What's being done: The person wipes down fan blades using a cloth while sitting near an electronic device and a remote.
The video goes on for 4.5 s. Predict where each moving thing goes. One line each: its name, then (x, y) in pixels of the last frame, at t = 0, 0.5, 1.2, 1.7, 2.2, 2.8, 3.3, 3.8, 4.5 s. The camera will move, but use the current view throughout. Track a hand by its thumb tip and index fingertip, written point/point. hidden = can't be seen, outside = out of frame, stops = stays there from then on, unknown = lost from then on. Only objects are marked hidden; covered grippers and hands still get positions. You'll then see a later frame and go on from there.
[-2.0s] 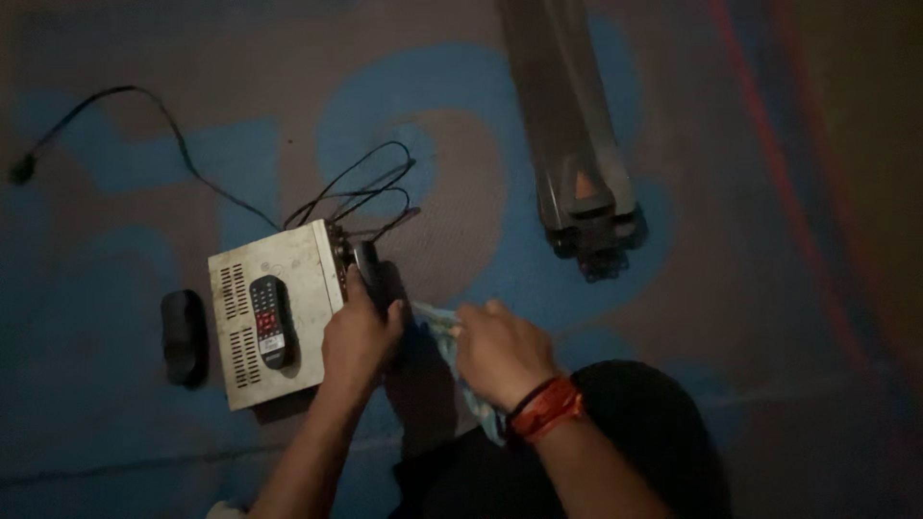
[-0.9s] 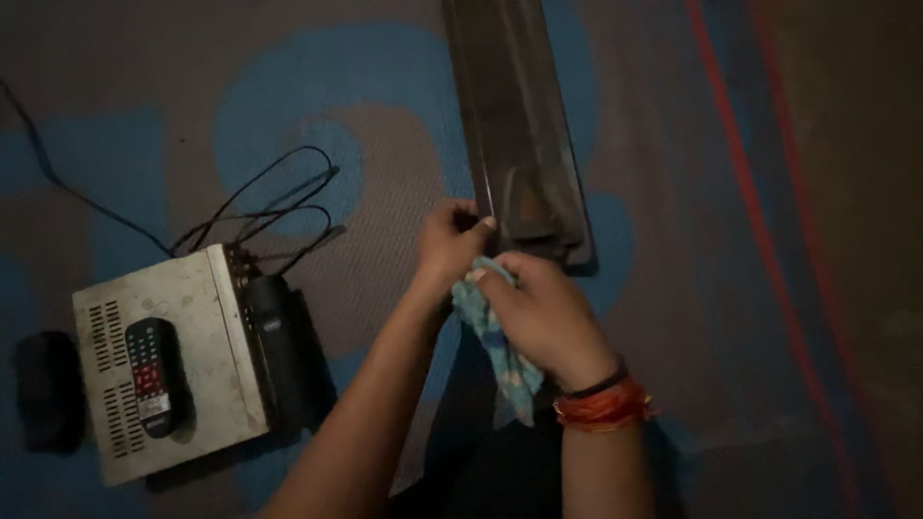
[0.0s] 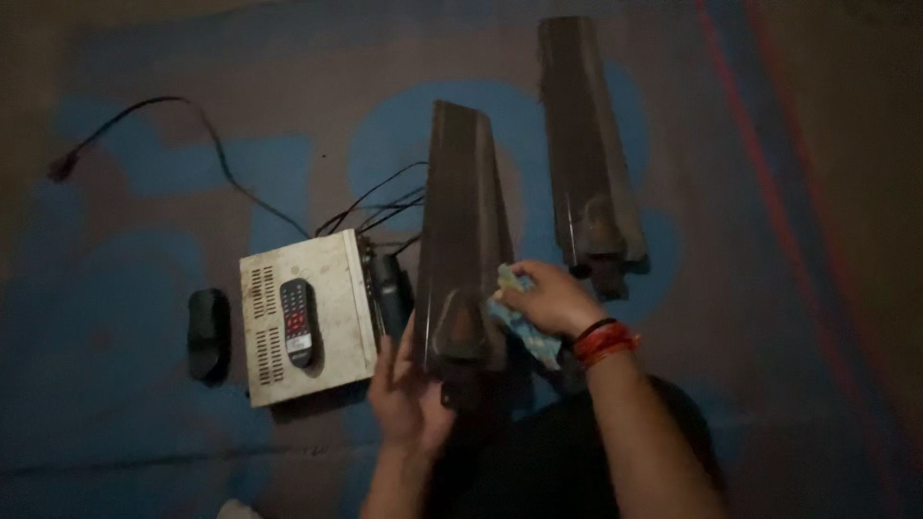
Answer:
blue patterned cloth: (522, 314) (509, 361) (495, 220) (509, 331) (488, 234) (432, 334) (462, 317) (536, 294) (504, 325)
dark brown fan blade: (461, 245) (446, 267) (446, 265) (446, 270) (432, 262) (433, 256) (450, 251) (442, 267) (439, 265)
left hand: (381, 336)/(427, 307) (457, 347)/(488, 344) (473, 349)/(486, 360) (436, 352)/(487, 343) (404, 356)/(478, 337) (409, 351)/(475, 329) (423, 353)/(486, 343) (404, 352)/(483, 334) (404, 349)/(469, 325)
right hand: (499, 303)/(516, 283) (503, 381)/(509, 354) (499, 231)/(494, 217) (524, 367)/(513, 348) (484, 257)/(492, 242) (461, 355)/(455, 343) (476, 306)/(478, 305) (544, 272)/(551, 263) (489, 396)/(495, 390)

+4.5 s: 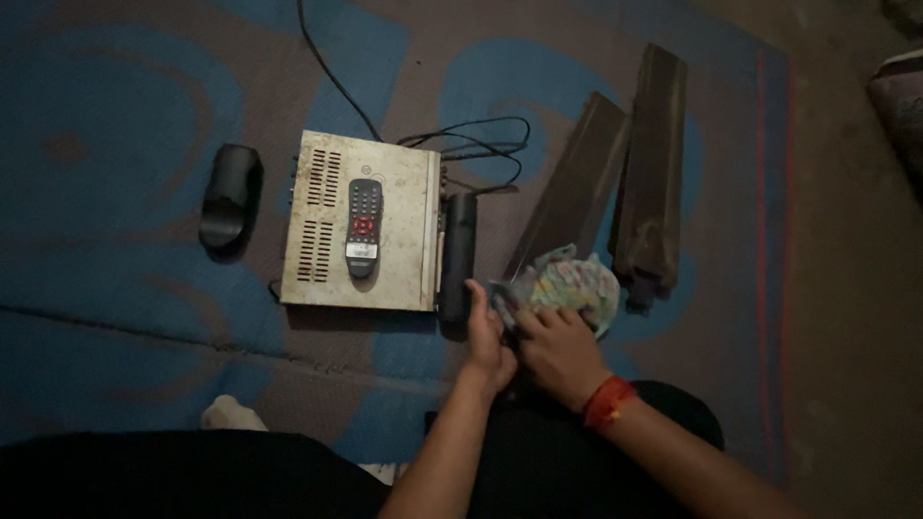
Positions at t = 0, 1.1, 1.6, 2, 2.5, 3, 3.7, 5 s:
blue patterned cloth: (565, 291) (549, 303) (627, 283) (552, 277) (546, 246) (551, 295) (622, 329) (581, 260)
dark brown fan blade: (567, 213) (566, 214) (557, 214) (565, 208) (569, 207) (562, 204) (561, 213) (566, 192)
left hand: (467, 280)/(530, 280) (461, 273)/(542, 282) (472, 266)/(522, 280) (475, 275)/(524, 274) (482, 279)/(522, 286) (481, 280)/(521, 284) (488, 278)/(517, 279) (530, 301)/(531, 293)
right hand: (528, 352)/(531, 347) (534, 363)/(519, 356) (665, 284)/(655, 280) (498, 337)/(497, 293) (543, 270)/(533, 258) (549, 297)/(551, 290) (647, 326)/(644, 323) (623, 315)/(620, 290)

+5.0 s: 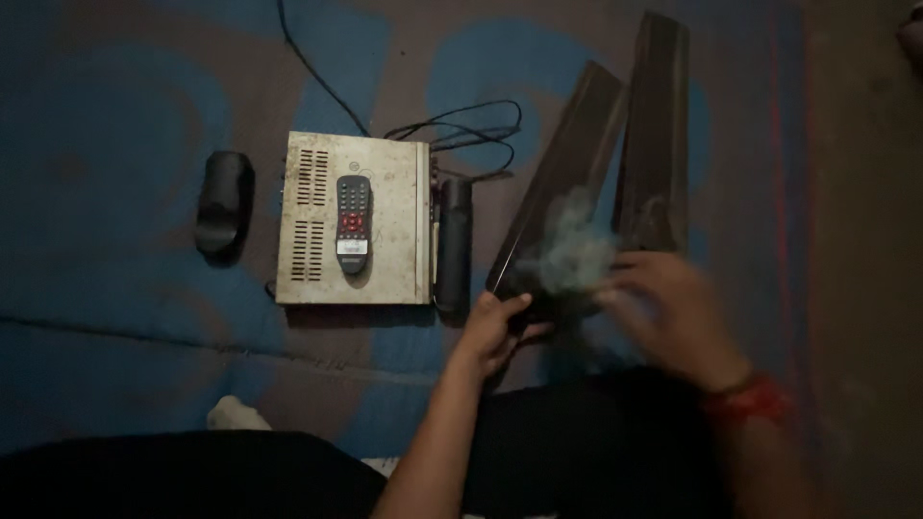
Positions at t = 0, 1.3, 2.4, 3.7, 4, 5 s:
blue patterned cloth: (574, 252) (577, 171) (538, 204) (534, 268) (545, 247) (553, 242)
dark brown fan blade: (561, 185) (545, 219) (540, 232) (550, 224) stops
left hand: (527, 296)/(530, 288) (524, 320)/(512, 309) (504, 367)/(471, 342) (522, 291)/(522, 263) (530, 247)/(529, 233) (534, 263)/(541, 219)
right hand: (618, 306)/(615, 281) (606, 127)/(603, 149) (549, 224)/(546, 196) (555, 304)/(546, 273) (558, 255)/(544, 232) (558, 284)/(552, 230)

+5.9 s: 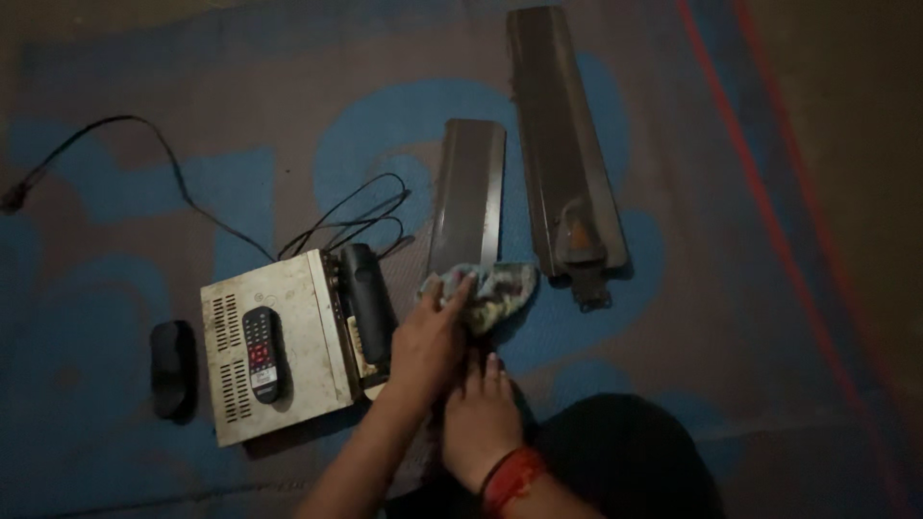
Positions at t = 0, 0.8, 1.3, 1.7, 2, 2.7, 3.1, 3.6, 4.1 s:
blue patterned cloth: (483, 293) (481, 232) (461, 214) (460, 228) (460, 279) (470, 187) (488, 236) (479, 152) (486, 234)
left hand: (467, 328)/(464, 279) (457, 247)/(447, 239) (454, 257)/(458, 220) (460, 252)/(467, 214) (445, 302)/(457, 268) (461, 187)/(465, 175) (479, 256)/(478, 223) (473, 159)/(470, 152) (479, 228)/(476, 220)
right hand: (447, 421)/(461, 382) (480, 292)/(482, 281) (470, 258)/(470, 225) (474, 251)/(464, 204) (478, 282)/(468, 270) (493, 219)/(483, 196) (503, 267)/(495, 243) (488, 184)/(481, 149) (498, 237)/(493, 221)

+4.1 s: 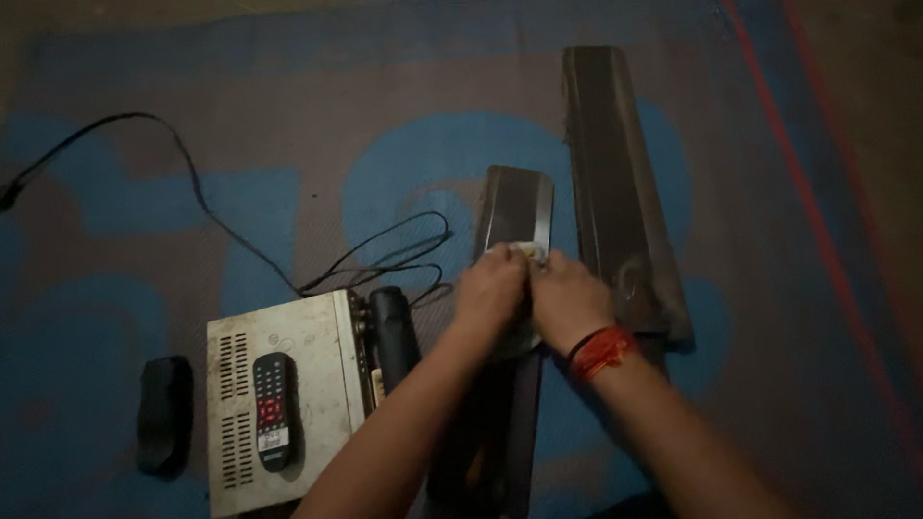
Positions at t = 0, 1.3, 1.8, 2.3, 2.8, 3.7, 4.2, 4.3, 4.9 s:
blue patterned cloth: (524, 281) (510, 302) (512, 196) (499, 281) (527, 193) (502, 272) (469, 182) (451, 199) (482, 289)
left hand: (515, 273)/(512, 263) (503, 290)/(499, 274) (504, 185)/(505, 179) (492, 262)/(492, 254) (520, 168)/(518, 164) (493, 250)/(498, 237) (467, 198)/(466, 194) (450, 215)/(451, 213) (476, 276)/(476, 264)
right hand: (541, 289)/(533, 268) (534, 325)/(520, 277) (522, 214)/(515, 180) (527, 299)/(508, 255) (542, 205)/(537, 171) (523, 285)/(513, 242) (481, 227)/(478, 191) (469, 248)/(465, 223) (503, 299)/(493, 257)

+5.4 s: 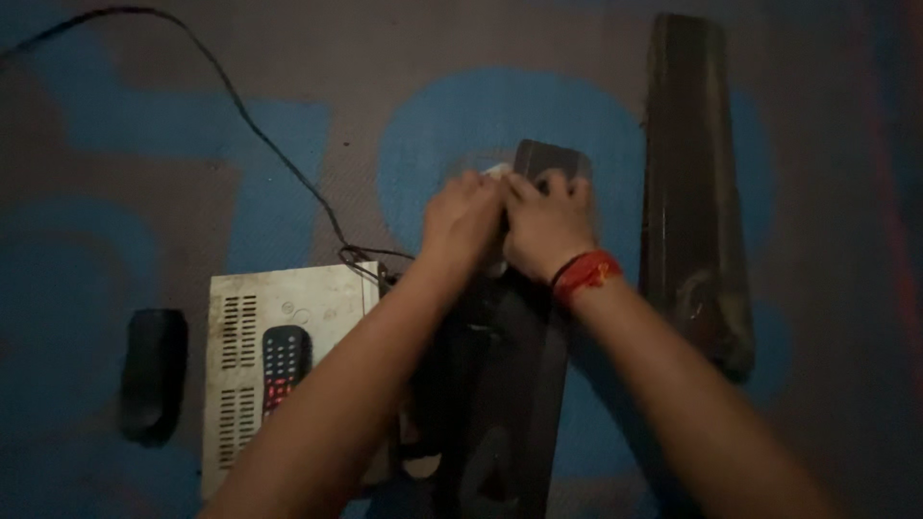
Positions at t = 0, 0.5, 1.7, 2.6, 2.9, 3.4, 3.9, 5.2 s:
blue patterned cloth: (498, 209) (503, 343) (641, 345) (641, 349) (544, 438) (509, 512) (504, 429) (544, 381)
dark brown fan blade: (526, 324) (526, 324) (524, 316) (553, 345) (538, 386) stops
left hand: (489, 204)/(489, 193) (509, 353)/(497, 324) (527, 434)/(506, 361) (505, 434)/(492, 369) (541, 511)/(529, 412) outside (503, 459)/(506, 445) (540, 423)/(553, 398)
right hand: (519, 235)/(507, 181) (509, 395)/(516, 319) (653, 309)/(662, 274) (652, 311)/(674, 270) (563, 431)/(546, 371) outside (527, 477)/(520, 424) (572, 432)/(552, 379)

